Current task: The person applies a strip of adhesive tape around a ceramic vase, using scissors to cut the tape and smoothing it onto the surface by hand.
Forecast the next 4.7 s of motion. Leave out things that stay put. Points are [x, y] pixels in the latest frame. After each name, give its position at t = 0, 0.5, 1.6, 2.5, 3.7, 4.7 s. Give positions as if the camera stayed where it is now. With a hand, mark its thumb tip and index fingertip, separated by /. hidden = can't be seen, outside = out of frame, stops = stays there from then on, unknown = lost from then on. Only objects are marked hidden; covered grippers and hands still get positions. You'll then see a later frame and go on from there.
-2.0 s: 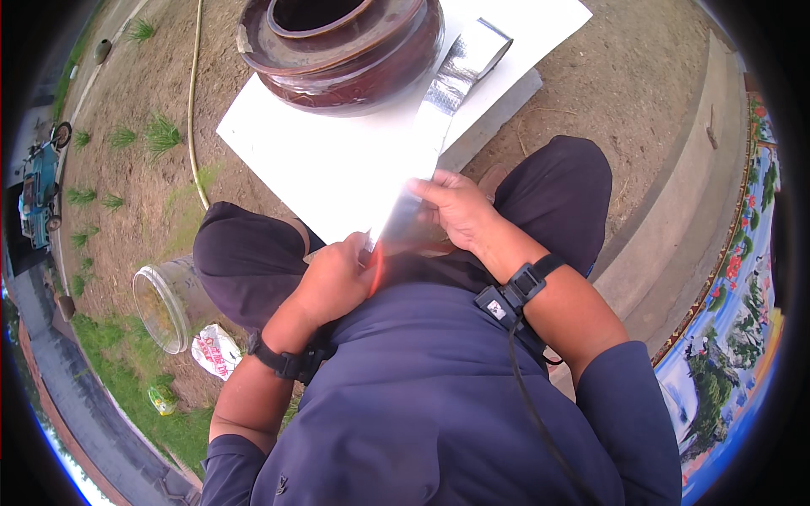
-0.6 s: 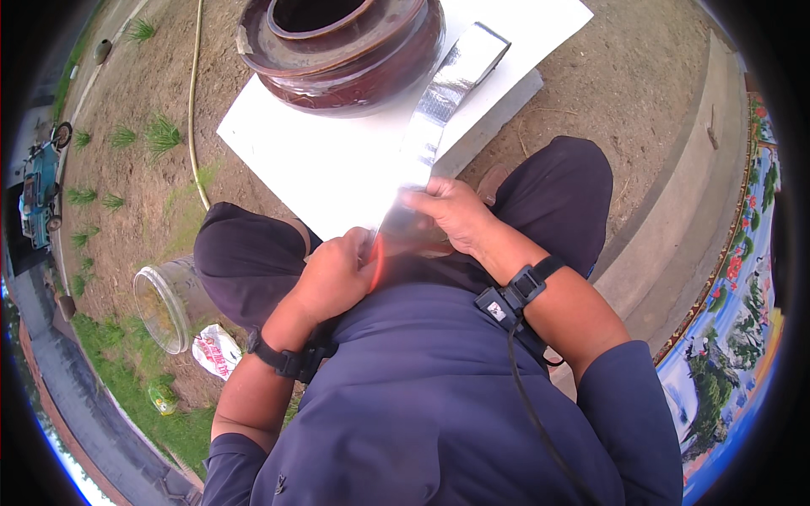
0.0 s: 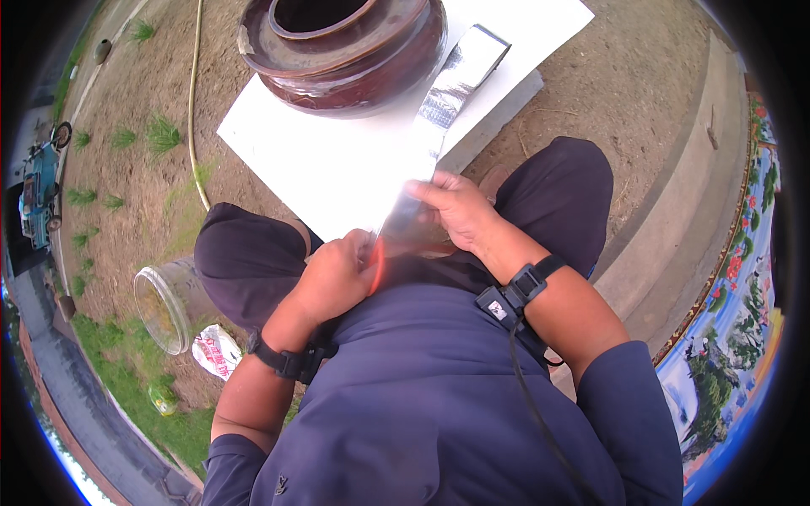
red-handled scissors: [378, 259] [378, 257] [383, 255] [381, 249] [352, 190] [318, 151]
roll of silver foil tape: [467, 66] [467, 66] [467, 69] [467, 71] [426, 134] [419, 150]
left hand: [372, 263]/[368, 245] [370, 261]/[367, 243] [378, 261]/[370, 242] [376, 253]/[368, 235] [370, 209]/[359, 193] [336, 171]/[332, 157]
right hand: [410, 181]/[404, 182] [407, 187]/[400, 185] [410, 179]/[403, 184] [411, 177]/[406, 177] [415, 125]/[417, 111] [430, 121]/[422, 116]

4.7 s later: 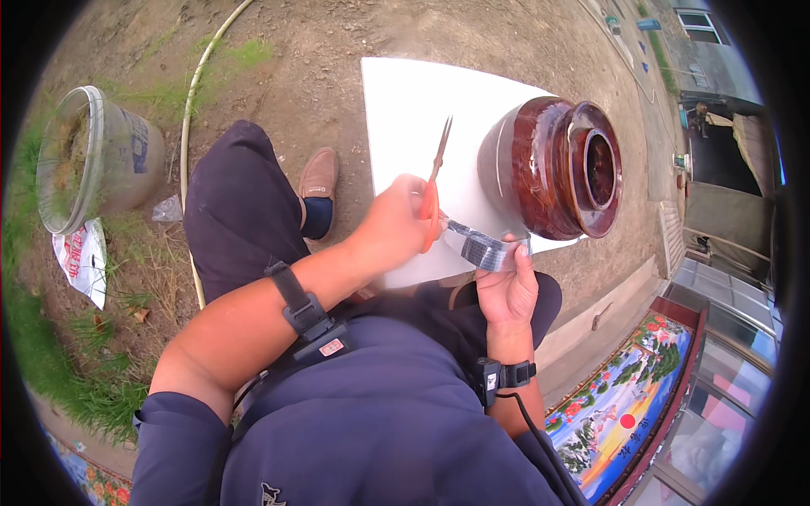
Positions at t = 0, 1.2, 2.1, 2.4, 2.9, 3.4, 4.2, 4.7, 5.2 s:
red-handled scissors: [433, 183] [496, 87] [414, 157] [387, 251] [406, 267] [419, 268] stops
roll of silver foil tape: [496, 252] [492, 231] [518, 243] [539, 241] [550, 233] stops
left hand: [444, 218]/[431, 195] [499, 125]/[486, 98] [404, 207]/[403, 166] [355, 267]/[357, 247] [373, 269]/[386, 253] [390, 267]/[395, 258] stops
right hand: [523, 246]/[518, 237] [498, 221]/[490, 209] [482, 244]/[476, 233] [467, 277]/[465, 243] [454, 308]/[454, 263] stops

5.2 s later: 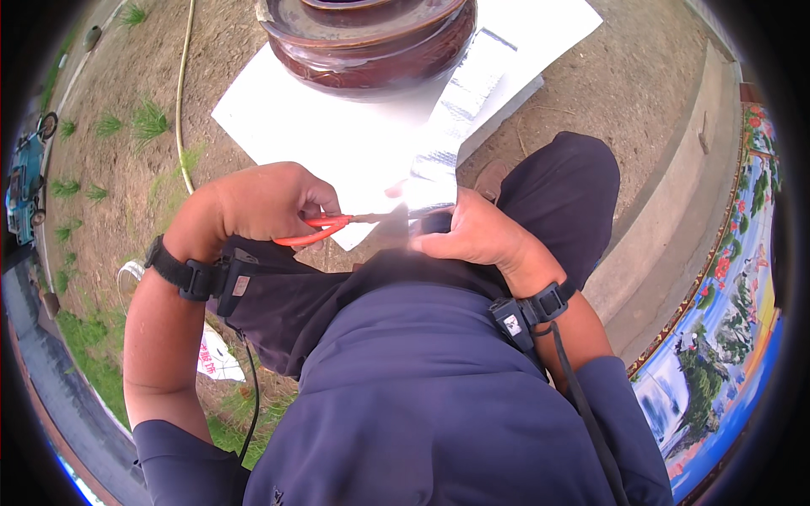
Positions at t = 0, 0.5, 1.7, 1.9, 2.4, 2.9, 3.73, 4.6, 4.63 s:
red-handled scissors: [342, 221] [341, 220] [314, 167] [326, 156] stops
roll of silver foil tape: [477, 72] [479, 71] [480, 67] [482, 66] [482, 63] [481, 63] [489, 54] [498, 43] [497, 41]
narrow strip of foil tape: hidden hidden hidden hidden [369, 228] [370, 220] [370, 206] [351, 217] [351, 218]
left hand: [317, 237]/[328, 224] [316, 236]/[325, 227] [288, 194]/[292, 165] [307, 189]/[300, 156] [399, 176]/[399, 176] [401, 172]/[397, 171] [362, 169]/[363, 170] [333, 181]/[335, 180] [332, 182]/[334, 180]
right hand: [419, 240]/[391, 190] [418, 238]/[390, 189] [414, 221]/[395, 169] [408, 212]/[398, 149] [398, 192]/[397, 127] [427, 149]/[411, 146] [421, 132]/[412, 142] [533, 41]/[517, 12] [530, 38]/[512, 10]

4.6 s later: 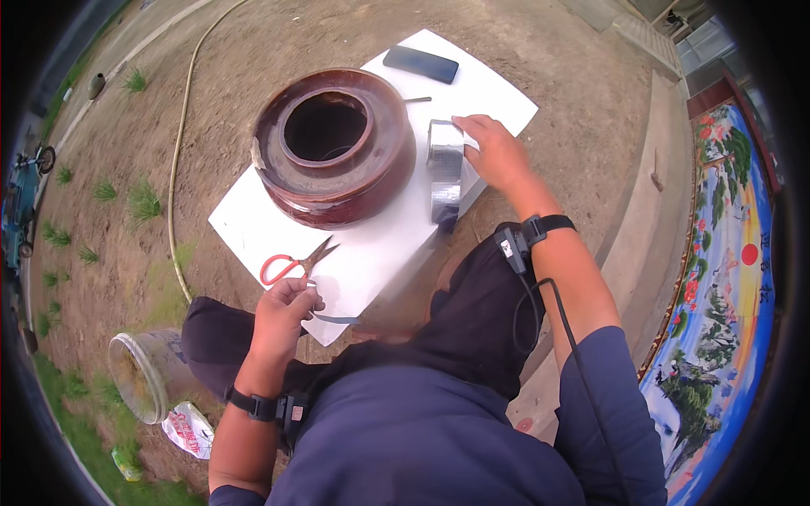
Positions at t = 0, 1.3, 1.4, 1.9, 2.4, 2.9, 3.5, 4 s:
roll of silver foil tape: [445, 152] [487, 120] [494, 119] [481, 120] stops
narrow strip of foil tape: [329, 318] [319, 308] [315, 291] [339, 305] [339, 287] [360, 303] [364, 319] [366, 325]
left hand: [312, 287]/[314, 286] [302, 280]/[304, 276] [295, 270]/[299, 265] [302, 276]/[309, 267] [259, 282]/[265, 277] [331, 320]/[314, 302] [353, 329]/[351, 317] [355, 334]/[358, 329]
right hand: [473, 145]/[458, 121] [503, 114]/[508, 109] [510, 109]/[520, 100] [379, 300]/[368, 254] [403, 292]/[395, 288] [388, 295]/[380, 293] [377, 315]/[363, 304] [372, 327]/[369, 321]

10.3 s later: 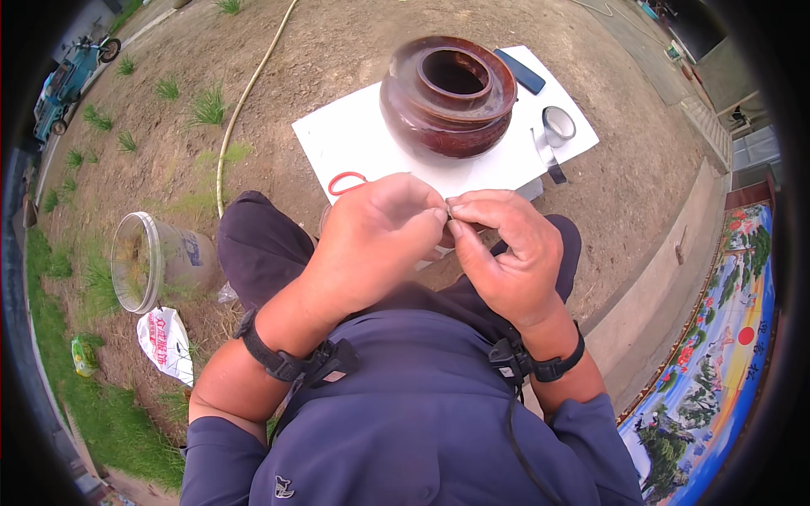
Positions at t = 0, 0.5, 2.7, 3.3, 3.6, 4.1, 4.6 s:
narrow strip of foil tape: [448, 209] [446, 209] [437, 216] [438, 216] [434, 216] [384, 180] [382, 183]
left hand: [442, 210]/[443, 208] [440, 210]/[441, 210] [424, 217]/[424, 217] [429, 217]/[431, 219] [425, 216]/[421, 221] [431, 232]/[419, 225] [424, 230]/[418, 227]
right hand: [457, 223]/[460, 206] [457, 224]/[457, 206] [447, 228]/[450, 214] [450, 232]/[453, 218] [446, 232]/[448, 222] stops

